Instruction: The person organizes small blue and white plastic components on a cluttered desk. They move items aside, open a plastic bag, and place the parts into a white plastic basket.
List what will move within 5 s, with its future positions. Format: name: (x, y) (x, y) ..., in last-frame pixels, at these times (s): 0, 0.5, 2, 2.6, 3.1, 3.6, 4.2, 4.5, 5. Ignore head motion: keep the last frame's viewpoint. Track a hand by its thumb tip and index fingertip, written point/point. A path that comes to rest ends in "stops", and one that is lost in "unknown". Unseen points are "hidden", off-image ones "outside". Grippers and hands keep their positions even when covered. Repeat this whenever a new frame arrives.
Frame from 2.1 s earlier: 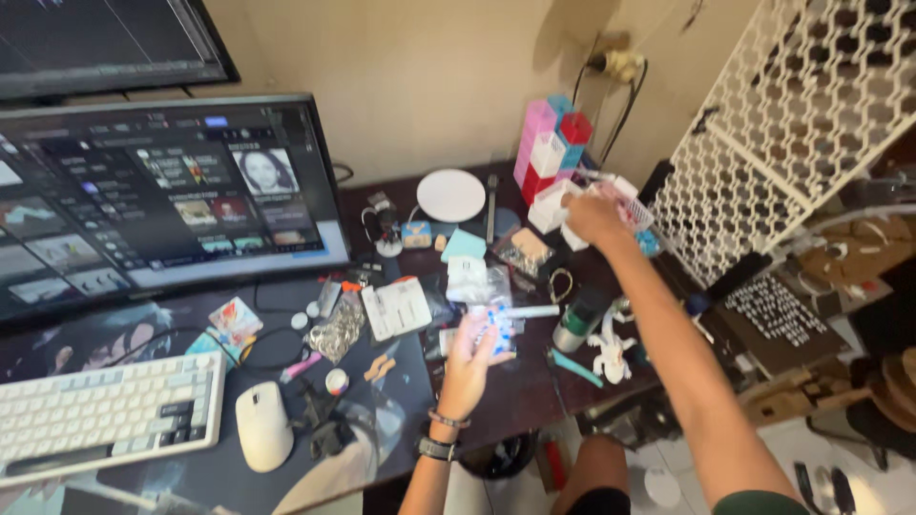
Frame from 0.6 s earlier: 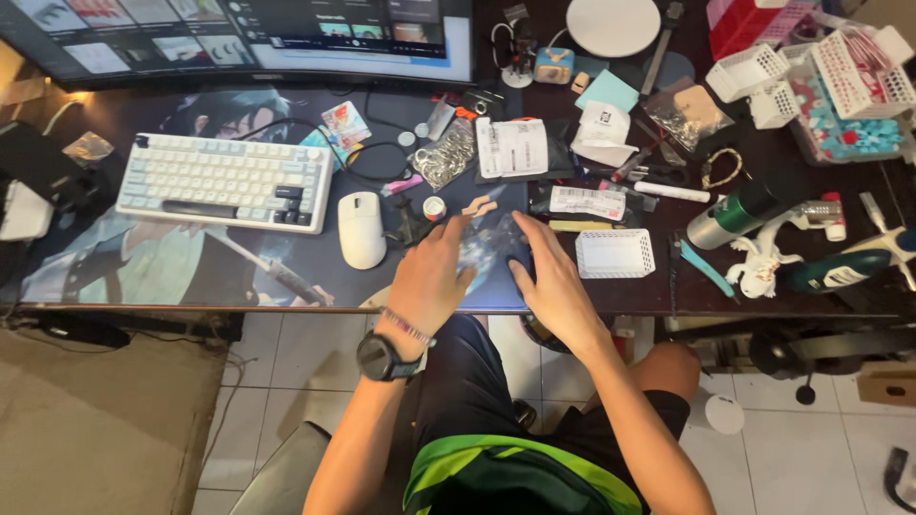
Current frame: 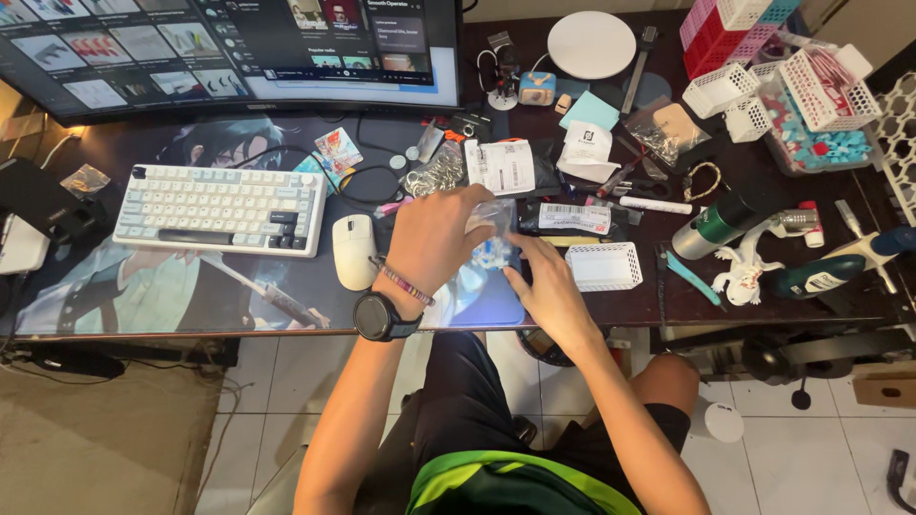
bunch of blue and white plastic parts: (490, 255) (486, 253) (477, 230) (480, 224) (480, 224) (480, 224) (480, 224) (484, 235) (484, 236)
left hand: (493, 233)/(487, 204) (479, 200)/(464, 171) (487, 271)/(490, 258) (523, 281)/(523, 279) (499, 269)/(503, 257) (495, 269)/(497, 252) (490, 269)/(494, 254) stops
right hand: (506, 271)/(511, 236) (506, 267)/(512, 223) (509, 270)/(517, 257) (573, 263)/(570, 250) (525, 270)/(527, 257) (522, 259)/(520, 234) (540, 262)/(538, 234) (504, 267)/(506, 253) (545, 269)/(545, 250)

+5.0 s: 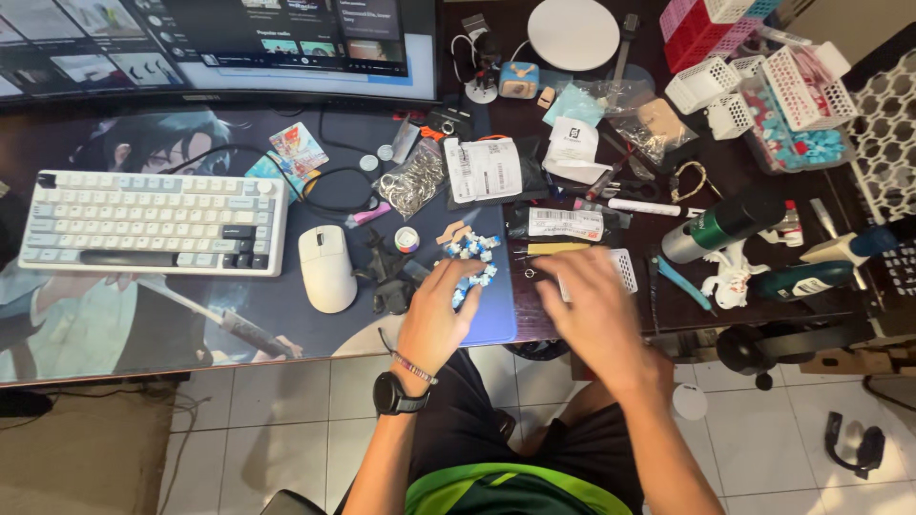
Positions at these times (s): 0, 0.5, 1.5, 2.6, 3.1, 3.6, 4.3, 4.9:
left hand: (476, 288)/(477, 268) (477, 284)/(478, 266) (469, 294)/(483, 265) (515, 308)/(512, 284) (480, 285)/(479, 281) (466, 281)/(460, 270) (470, 276)/(462, 256) (468, 280)/(463, 260)
right hand: (542, 286)/(541, 264) (560, 286)/(568, 272) (563, 284)/(570, 261) (525, 315)/(528, 296) (583, 285)/(597, 258) (479, 270)/(483, 256) (513, 276)/(520, 259) (599, 281)/(607, 267)

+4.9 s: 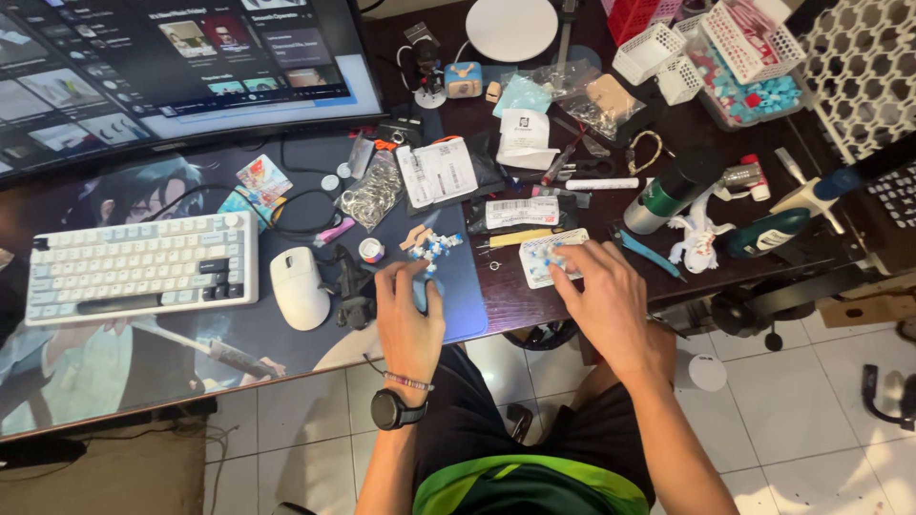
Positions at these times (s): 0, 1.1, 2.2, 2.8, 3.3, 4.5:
left hand: (429, 283)/(422, 264) (489, 307)/(475, 277) (474, 276)/(470, 265) (439, 269)/(427, 253) (496, 272)/(490, 260) (440, 257)/(437, 242)
right hand: (553, 269)/(559, 254) (491, 319)/(493, 300) (551, 287)/(550, 256) (481, 299)/(477, 279) (553, 280)/(559, 264) (513, 275)/(519, 262)

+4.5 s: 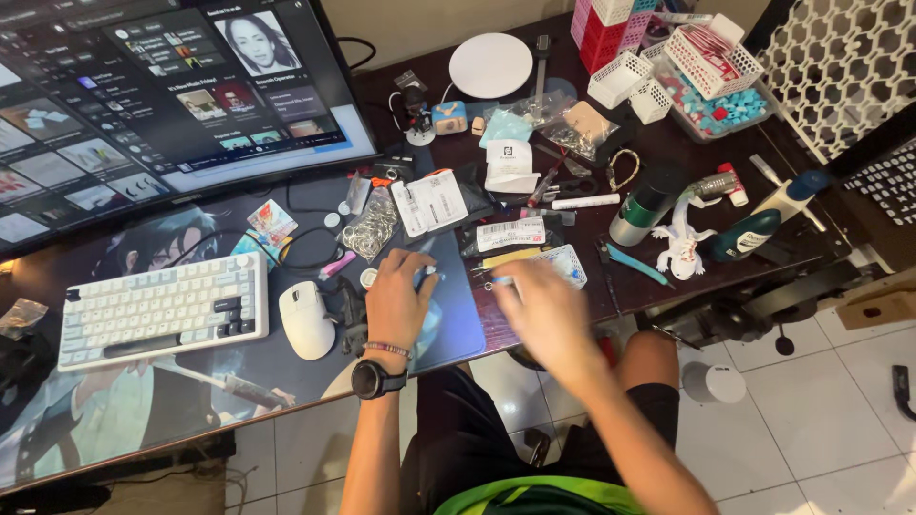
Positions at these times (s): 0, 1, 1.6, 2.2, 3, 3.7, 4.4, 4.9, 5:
white plastic basket: (557, 269) (549, 271) (523, 283) stops
black mailer bag with white label: (435, 202) (435, 202) (435, 202) (423, 195) (438, 289) (451, 313) (433, 317) (447, 339) (447, 339)
left hand: (433, 277)/(430, 263) (527, 312)/(516, 279) (448, 288)/(441, 270) (437, 288)/(434, 282) (444, 303)/(408, 270) (463, 339)/(431, 270) (444, 312)/(430, 293) (448, 323)/(451, 306) (445, 321)/(450, 310)
right hand: (501, 289)/(505, 277) (578, 286)/(580, 253) (483, 255)/(479, 238) (441, 216)/(424, 175) (459, 283)/(451, 249) (467, 311)/(450, 280) (482, 307)/(481, 288) (499, 330)/(497, 327) (503, 322)/(505, 321)

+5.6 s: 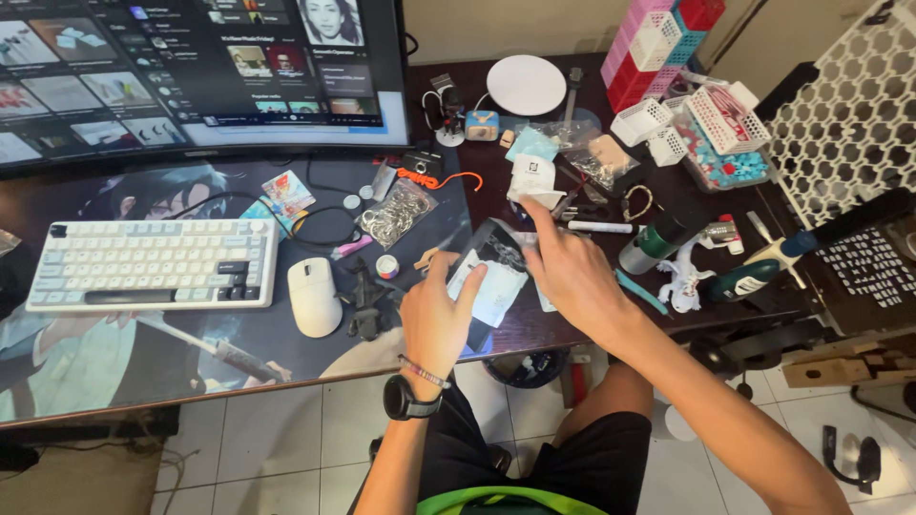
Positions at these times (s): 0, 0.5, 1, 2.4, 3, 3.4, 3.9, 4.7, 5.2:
white plastic basket: (555, 293) (555, 293) (555, 293) (555, 293) (555, 293) (570, 280) (567, 263) stops
white plastic basket: (641, 120) (641, 120) (641, 120) (622, 116) (493, 300) (518, 321) (527, 309) (572, 300) (583, 303)
black mailer bag with white label: (488, 280) (481, 271) (476, 278) (460, 277) (429, 277) (429, 277) (430, 263) (468, 291) (476, 307)
bunch of blue and white plastic parts: (570, 289) (570, 289) (570, 289) (570, 289) (568, 284) (567, 280) (560, 265) stops
left hand: (482, 270)/(464, 266) (465, 269)/(446, 262) (467, 271)/(445, 244) (463, 323)/(448, 274) (479, 303)/(474, 275) (504, 304)/(509, 297) (492, 283)/(475, 265) (471, 323)/(451, 257) (460, 326)/(472, 275)
right hand: (524, 250)/(520, 195) (520, 258)/(526, 210) (637, 180)/(629, 182) (648, 142)/(644, 130) (567, 326)/(556, 297) (578, 302)/(574, 262) (574, 304)/(569, 268) (569, 340)/(565, 318) (516, 310)/(509, 295)

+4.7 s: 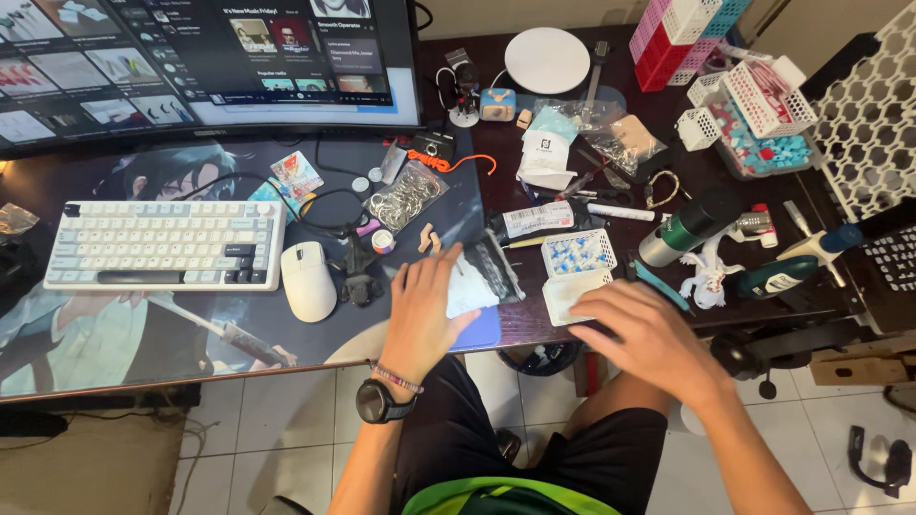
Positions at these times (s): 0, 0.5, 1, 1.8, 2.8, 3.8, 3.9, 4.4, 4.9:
black mailer bag with white label: (472, 282) (478, 299) (481, 302) (471, 281) (395, 257) (452, 184) (471, 156) (493, 176) (488, 201)
left hand: (475, 315)/(455, 246) (462, 318)/(474, 267) (475, 313)/(492, 259) (458, 306)/(466, 263) (423, 259)/(451, 216) (428, 198)/(480, 155) (417, 200)/(426, 132) (478, 203)/(473, 185) (447, 169)/(445, 148)
right hand: (575, 337)/(571, 315) (519, 304)/(513, 288) (503, 319)/(507, 299) (517, 280)/(510, 262) (482, 291)/(483, 261) (478, 223)/(491, 210) (490, 207)/(497, 202) (506, 200)/(504, 178) (516, 228)/(517, 207)

